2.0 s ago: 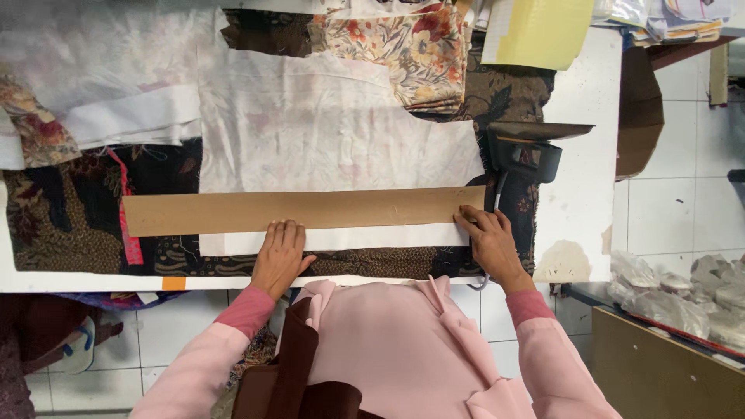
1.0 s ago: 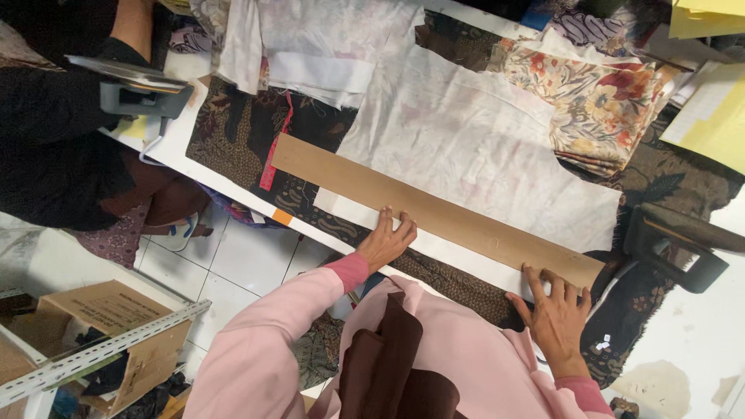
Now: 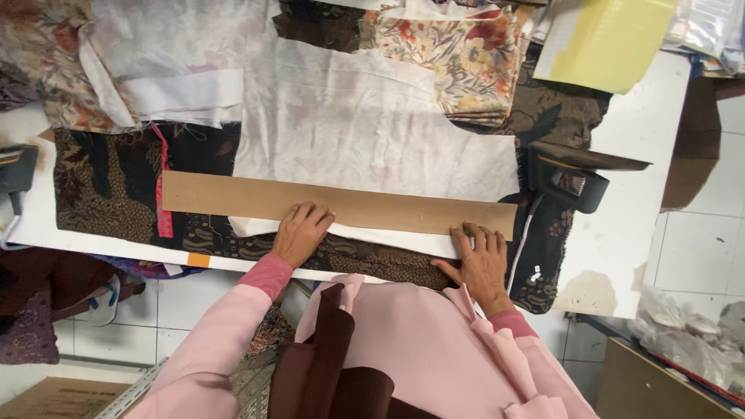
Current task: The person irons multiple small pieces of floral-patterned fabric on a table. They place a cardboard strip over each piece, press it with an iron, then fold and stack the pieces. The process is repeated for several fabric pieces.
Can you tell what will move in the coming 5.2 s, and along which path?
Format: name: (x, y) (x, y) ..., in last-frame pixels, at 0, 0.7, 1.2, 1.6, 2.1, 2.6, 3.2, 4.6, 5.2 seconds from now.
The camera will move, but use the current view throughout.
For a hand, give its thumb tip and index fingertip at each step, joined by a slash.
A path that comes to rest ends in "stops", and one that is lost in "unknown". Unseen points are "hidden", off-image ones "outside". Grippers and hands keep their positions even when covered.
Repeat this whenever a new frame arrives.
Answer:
dark clothes iron: (573, 175) (573, 175) (573, 175) (573, 175) (573, 175) (573, 175) (573, 175) (486, 239) (448, 240)
floral fabric piece with white back: (361, 130) (367, 134) (374, 139) (373, 139) (376, 143) (365, 142) (362, 137) (341, 141) (341, 141)
left hand: (325, 229)/(332, 215) (334, 228)/(333, 221) (388, 231)/(381, 219) (384, 226)/(386, 213) (414, 235)/(438, 234) (411, 234)/(432, 234) (409, 232)/(434, 233) (405, 223)/(418, 218) (409, 222)/(417, 215)
right hand: (437, 261)/(457, 227) (461, 237)/(470, 232) (467, 239)/(475, 234) (468, 239)/(478, 233) (470, 240)/(481, 232) (494, 235)/(497, 223) (489, 249)/(520, 219) (474, 249)/(495, 238) (434, 260)/(446, 243)

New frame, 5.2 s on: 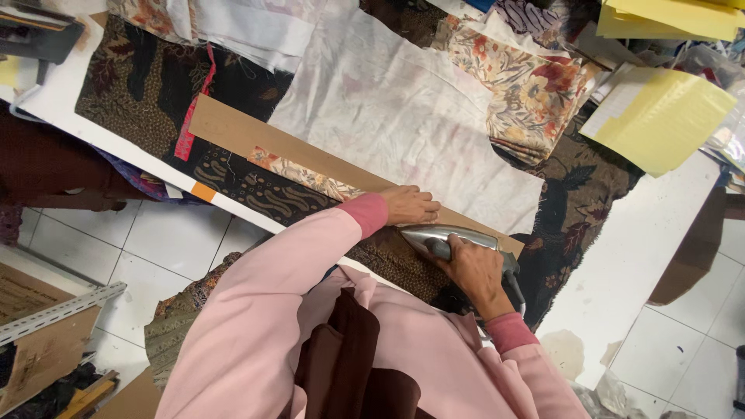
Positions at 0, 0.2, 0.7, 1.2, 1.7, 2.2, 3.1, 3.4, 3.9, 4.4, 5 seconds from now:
dark clothes iron: (456, 244) (457, 242) (458, 241) (457, 238) (449, 231) (417, 225) (406, 218) (386, 213) (383, 211) (378, 206) (360, 209)
left hand: (423, 215)/(432, 212) (404, 207)/(422, 202) (356, 209)/(363, 179) (356, 205)/(362, 185) (360, 204)/(362, 189) (354, 209)/(364, 189) (332, 189)/(339, 185) (337, 183)/(343, 185) (299, 186)/(305, 174) (299, 183)/(303, 172) (294, 189)/(300, 178)
right hand: (437, 257)/(454, 245) (435, 257)/(453, 244) (437, 253)/(454, 243) (436, 252)/(453, 240) (431, 243)/(450, 234) (396, 238)/(413, 225) (388, 233)/(405, 220) (363, 227)/(379, 217) (361, 227)/(378, 217) (358, 219)/(377, 211) (338, 224)/(354, 213)

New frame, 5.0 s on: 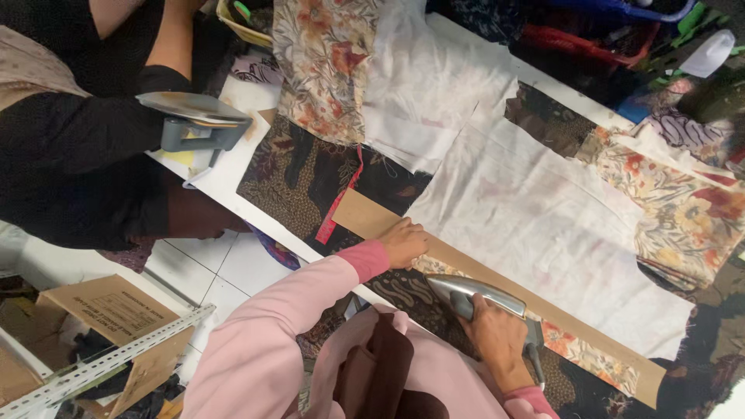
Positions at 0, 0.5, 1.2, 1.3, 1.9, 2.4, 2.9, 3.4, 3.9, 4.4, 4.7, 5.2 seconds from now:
brown cardboard strip: (487, 275) (487, 275) (487, 275) (487, 275) (487, 275) (487, 275) (471, 269) (471, 272) (405, 118) (424, 146) stops
dark clothes iron: (482, 300) (478, 296) (472, 288) (460, 288) (430, 270) (423, 263) outside outside stops
floral fabric piece with white back: (538, 221) (538, 221) (538, 221) (538, 221) (538, 221) (538, 221) (538, 221) (519, 225) (509, 233) (519, 229) (524, 240) (474, 213)
left hand: (410, 265)/(416, 254) (399, 251)/(401, 244) (398, 248)/(400, 236) (398, 248)/(400, 236) (400, 236)/(400, 230) (404, 218)/(406, 216) (393, 223)/(398, 215) (386, 210)/(386, 206) (262, 142)/(258, 141) (400, 227)/(411, 216) (463, 306)/(477, 294) (418, 234)/(413, 238)
right hand: (459, 313)/(476, 304) (456, 310)/(472, 301) (455, 301)/(473, 293) (440, 303)/(455, 293) (407, 282)/(422, 273) (406, 269)/(414, 264) outside (623, 381)/(613, 396) (605, 360)/(590, 373) (583, 363)/(583, 366) (594, 352)/(601, 352) (418, 270)/(421, 243)

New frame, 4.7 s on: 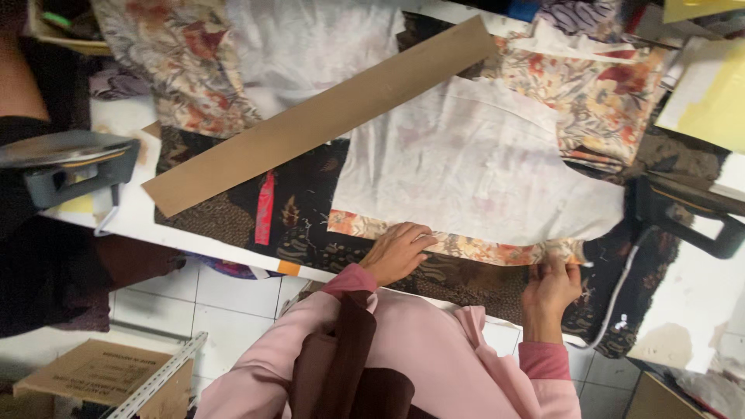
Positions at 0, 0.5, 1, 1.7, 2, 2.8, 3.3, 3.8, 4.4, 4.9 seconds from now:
floral fabric piece with white back: (460, 172) (410, 163) (394, 170) (409, 174) (409, 172) (403, 174) (407, 169) (521, 213) (487, 235) (480, 214)
left hand: (424, 257)/(433, 241) (360, 206)/(359, 211) (349, 222)/(326, 191) (363, 213)/(346, 168) (343, 222)/(329, 183) (365, 244)/(377, 233) (390, 232)/(403, 216) (459, 177)/(472, 165) (426, 284)/(427, 268) (444, 195)/(436, 180)
right hand: (553, 249)/(559, 247) (370, 240)/(362, 215) (430, 260)/(431, 242) (458, 253)/(460, 239) (451, 255)/(447, 243) (451, 258)/(446, 247) (452, 250)/(454, 237) (668, 215)/(670, 205) (540, 313)/(537, 309) (543, 211)/(543, 209)

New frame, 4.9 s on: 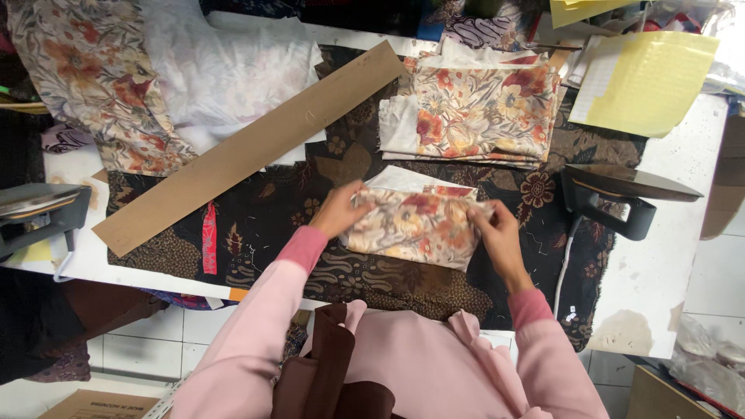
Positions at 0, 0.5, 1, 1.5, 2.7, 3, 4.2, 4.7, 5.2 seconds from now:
brown cardboard strip: (254, 145) (254, 145) (254, 145) (254, 145) (240, 109) (277, 187) (251, 236) (274, 247) (351, 215)
floral fabric piece with white back: (413, 221) (417, 218) (441, 183) (498, 116) stops
floral fabric piece with white back: (233, 76) (233, 76) (233, 76) (233, 76) (288, 133) (362, 206) (395, 170) stops
left hand: (373, 206)/(366, 193) (379, 210)/(368, 192) (392, 181)/(386, 159) (358, 153)/(356, 139) (200, 155)/(209, 142) (235, 205)/(232, 195) (265, 234)/(255, 228) (252, 248)/(253, 242) (320, 234)/(301, 238)
right hand: (471, 212)/(473, 210) (451, 225)/(470, 219) (497, 168)/(508, 154) (514, 141)/(540, 113) (357, 159)/(354, 137) (551, 237)/(560, 205) (509, 270)/(509, 248) (443, 232)/(445, 230) (511, 243)/(523, 225)

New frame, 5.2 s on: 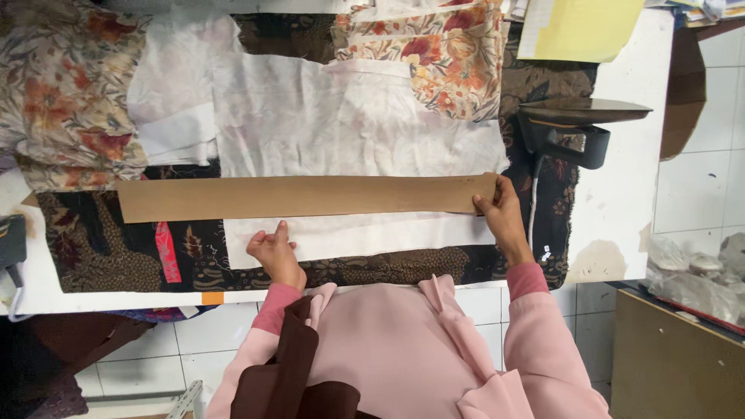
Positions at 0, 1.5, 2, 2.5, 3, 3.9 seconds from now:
brown cardboard strip: (310, 196) (323, 199) (327, 201) (328, 206) stops
left hand: (282, 221)/(264, 228) (235, 173)/(223, 173) (221, 205)/(210, 188) (205, 206)/(204, 202) (217, 213)/(195, 196) (218, 224)/(198, 197)
right hand: (475, 196)/(485, 175) (475, 204)/(495, 169) (477, 203)/(494, 170) (481, 200)/(499, 168) (473, 205)/(481, 187) (472, 206)/(481, 192)

